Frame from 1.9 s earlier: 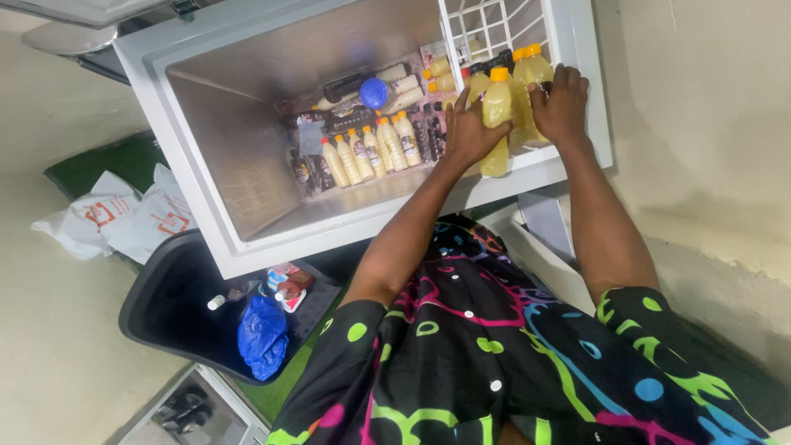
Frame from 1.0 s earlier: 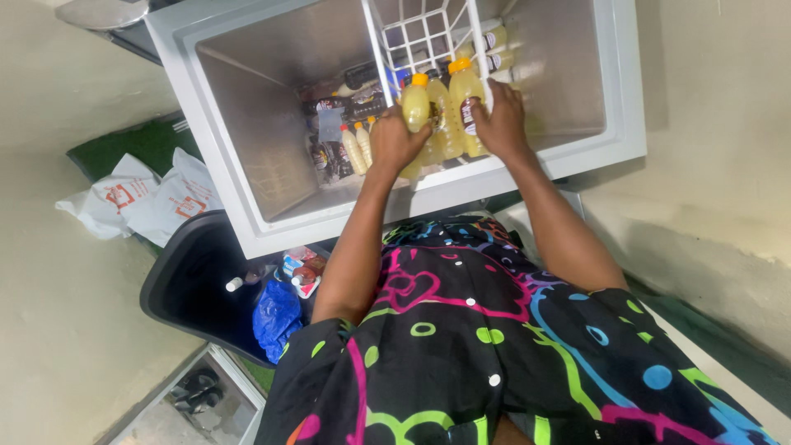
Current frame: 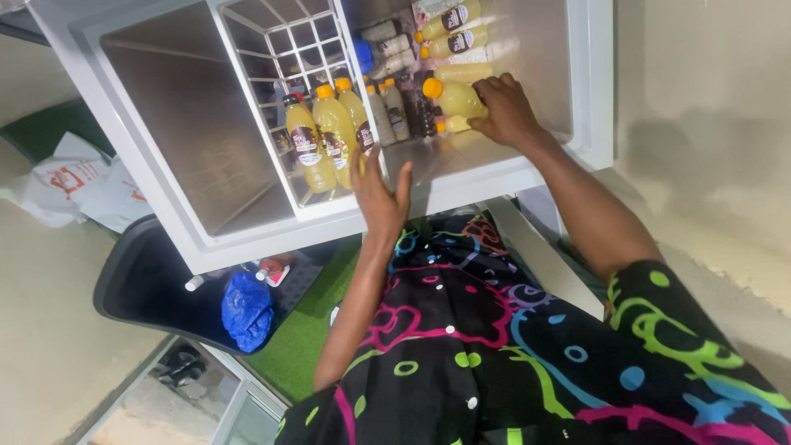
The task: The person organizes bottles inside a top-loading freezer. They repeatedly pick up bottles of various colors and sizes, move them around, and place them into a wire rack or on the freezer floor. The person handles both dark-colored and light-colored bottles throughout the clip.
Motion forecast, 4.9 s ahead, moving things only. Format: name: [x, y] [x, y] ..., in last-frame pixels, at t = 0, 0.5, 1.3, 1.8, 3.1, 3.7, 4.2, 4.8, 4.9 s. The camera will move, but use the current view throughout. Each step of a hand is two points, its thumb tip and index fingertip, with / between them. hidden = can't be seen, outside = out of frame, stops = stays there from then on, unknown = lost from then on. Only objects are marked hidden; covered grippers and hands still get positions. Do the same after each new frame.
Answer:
white wire basket: [303, 93] [321, 80] stops
yellow juice bottle, orange cap: [462, 99] [465, 108] [477, 89] [491, 87] stops
yellow juice bottle, orange cap: [336, 133] [336, 133] [336, 133] [336, 133] [477, 81] [488, 132] [501, 124] stops
yellow juice bottle, black cap: [307, 145] [307, 145] [307, 145] [307, 145] [307, 145] [307, 145] [307, 145] [366, 156] [365, 158]
left hand: [408, 165]/[376, 144] [384, 181]/[354, 166] [392, 179]/[362, 166] [398, 191]/[378, 175] [397, 173]/[372, 158] [403, 162]/[374, 147] [400, 176]/[392, 168] [374, 196]/[364, 188] [373, 194]/[361, 186]
right hand: [474, 123]/[476, 94] [473, 102]/[474, 94] [442, 121]/[442, 113] [386, 64]/[384, 50] [481, 96]/[470, 72] [489, 141]/[485, 134] [395, 83]/[396, 78] [350, 126]/[343, 102] [348, 127]/[347, 102]

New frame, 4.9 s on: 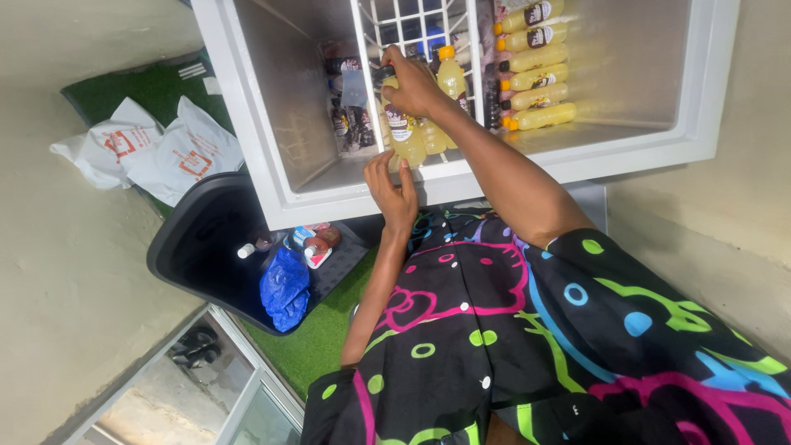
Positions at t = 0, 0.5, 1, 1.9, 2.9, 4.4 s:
yellow juice bottle, black cap: [400, 124] [474, 71] [538, 54] [547, 69] [564, 64] [564, 64]
yellow juice bottle, orange cap: [452, 89] [452, 89] [452, 89] [452, 89] [425, 98] [591, 42]
yellow juice bottle, black cap: [431, 130] [431, 130] [431, 130] [431, 130] [431, 130] [456, 61]
left hand: [405, 163]/[393, 152] [420, 151]/[402, 136] [426, 136]/[406, 122] [447, 136]/[427, 121] [448, 160]/[431, 142] [465, 71]/[428, 45]
right hand: [385, 91]/[386, 65] [490, 71]/[510, 41] [521, 71]/[509, 60] [500, 74]/[510, 75] [426, 135]/[424, 106] [534, 54]/[533, 44]

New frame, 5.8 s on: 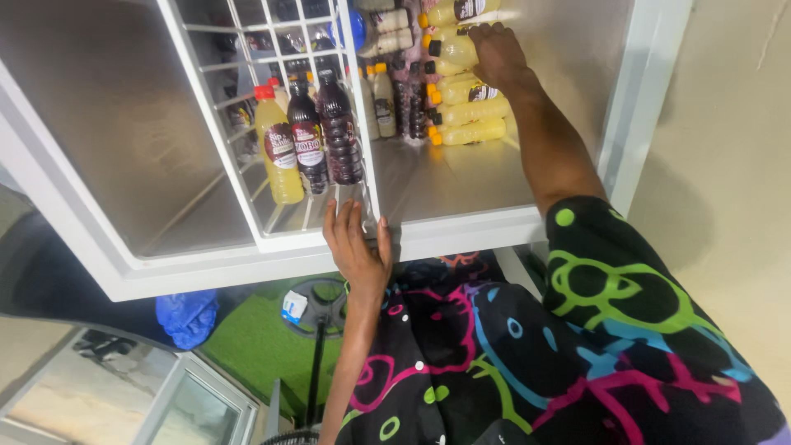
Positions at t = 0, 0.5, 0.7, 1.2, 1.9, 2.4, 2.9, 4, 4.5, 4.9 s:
yellow juice bottle, black cap: [462, 51] [467, 73] [467, 54] stops
yellow juice bottle, red cap: [279, 146] [279, 146] [279, 146] [279, 146] [308, 163] [283, 158] [314, 244] [476, 21] [483, 28] [483, 28]
left hand: [382, 217]/[356, 202] [392, 222]/[365, 209] [375, 216]/[349, 201] [368, 106]/[353, 74] [299, 105]/[291, 84] [260, 92]/[255, 84] [326, 256]/[308, 251] [469, 184]/[455, 165] [459, 173]/[443, 163] [446, 167]/[440, 168]
right hand: [478, 69]/[475, 39] [478, 103]/[485, 83] [443, 91]/[442, 73] [438, 215]/[428, 198] [385, 207]/[376, 190] [422, 220]/[412, 202] [375, 271]/[369, 217] [467, 28]/[471, 16] outside outside

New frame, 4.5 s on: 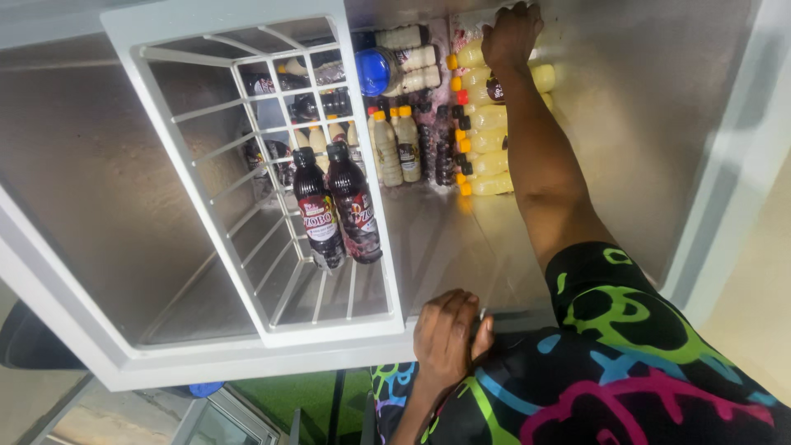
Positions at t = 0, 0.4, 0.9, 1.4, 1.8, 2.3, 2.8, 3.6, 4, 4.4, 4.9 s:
white wire basket: [278, 173] [278, 173] [278, 173] [283, 242] [366, 439] outside outside outside [315, 397] [505, 302] outside
dark drink bottle, white and red label: [318, 211] [318, 211] [318, 211] [318, 211] [318, 211] [318, 211] [390, 212] [337, 353] [236, 349] [230, 354] [334, 324]
small pale scrap: hidden hidden hidden [432, 243] [357, 405] [134, 321] hidden hidden hidden hidden hidden
left hand: [489, 311]/[472, 300] [474, 294]/[467, 298] [483, 315]/[464, 301] [409, 358]/[376, 332] [345, 406]/[345, 394] [133, 315]/[118, 316] [213, 368]/[191, 362] [341, 340]/[316, 336] [232, 361]/[212, 353] [227, 362]/[212, 361] [349, 330]/[306, 316]
right hand: [485, 26]/[499, 20] [481, 9]/[492, 9] [482, 35]/[480, 38] [430, 255]/[433, 245] [364, 412]/[374, 394] [414, 314]/[426, 295] [372, 178]/[379, 143] [317, 367]/[331, 350] [414, 233]/[431, 211] [581, 215]/[591, 195] [329, 365]/[330, 315]

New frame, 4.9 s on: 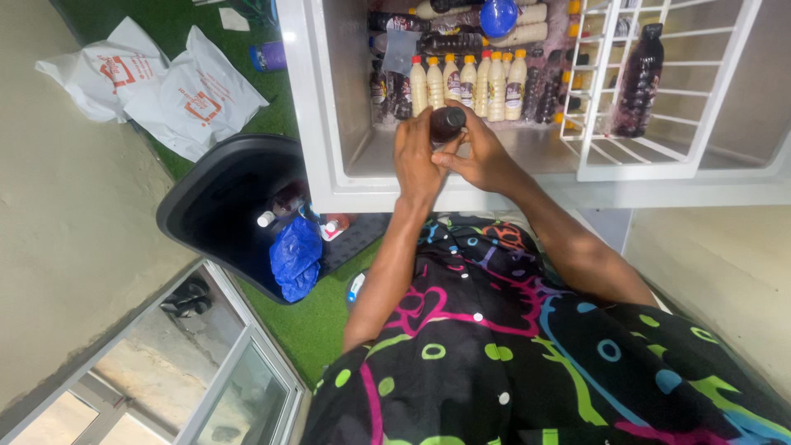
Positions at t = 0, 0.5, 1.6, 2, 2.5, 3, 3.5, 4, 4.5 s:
white wire basket: [655, 74] [655, 74] [655, 74] [655, 74] [655, 74] [655, 74] [655, 74] [655, 74] [630, 57]
dark drink bottle, white and red label: [445, 125] [425, 77] [387, 74] stops
dark ribbed drink bottle: [639, 83] [639, 83] [639, 83] [594, 38] [549, 52] [612, 32] [559, 65] [556, 70] [584, 66]
left hand: [454, 138]/[426, 107] [383, 112]/[367, 92] [344, 120]/[331, 110] [421, 127]/[410, 115] [415, 136]/[400, 130] [447, 139]/[432, 133] [456, 140]/[440, 126] [521, 129]/[499, 99] [560, 128]/[551, 89]
right hand: [436, 158]/[448, 106] [423, 63]/[426, 69] [444, 73]/[438, 63] [569, 51]/[612, 22] [533, 55]/[555, 38] [607, 25]/[619, 10] [549, 57]/[564, 50] [588, 63]/[596, 45] [565, 82]/[600, 62]

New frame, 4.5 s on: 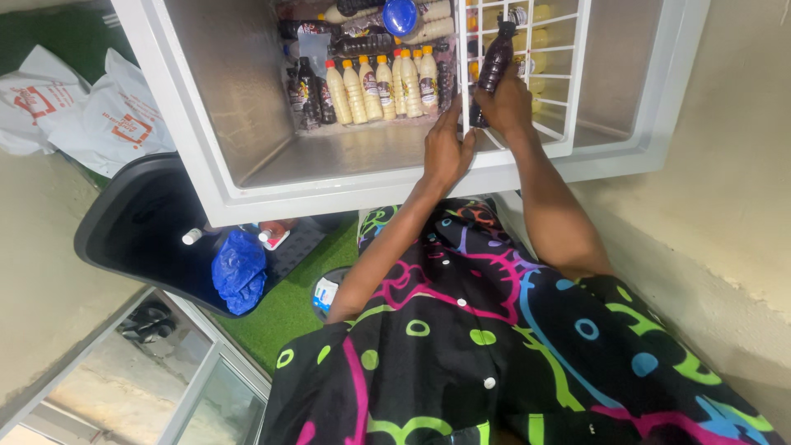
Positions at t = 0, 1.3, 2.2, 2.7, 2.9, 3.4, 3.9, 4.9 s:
white wire basket: [522, 62] [559, 87] [481, 46] [481, 46] [481, 46] [481, 46] [488, 32] [544, 33]
dark drink bottle, white and red label: [309, 93] [309, 93] [326, 93] [304, 99] [282, 92] [483, 47] [463, 58] [519, 41]
dark ribbed drink bottle: [492, 72] [531, 74] [503, 62] [488, 55] stops
left hand: [470, 132]/[456, 95] [427, 151]/[414, 120] [227, 125]/[186, 118] [210, 138]/[163, 129] [182, 146]/[139, 141] [365, 121]/[332, 96] [446, 102]/[426, 61] [368, 60]/[364, 37]
right hand: [475, 88]/[506, 67] [500, 104]/[515, 77] [322, 107]/[343, 100] [309, 120]/[322, 107] [292, 118]/[304, 96] [469, 78]/[492, 59] [462, 79]/[487, 49] [449, 127]/[460, 117]

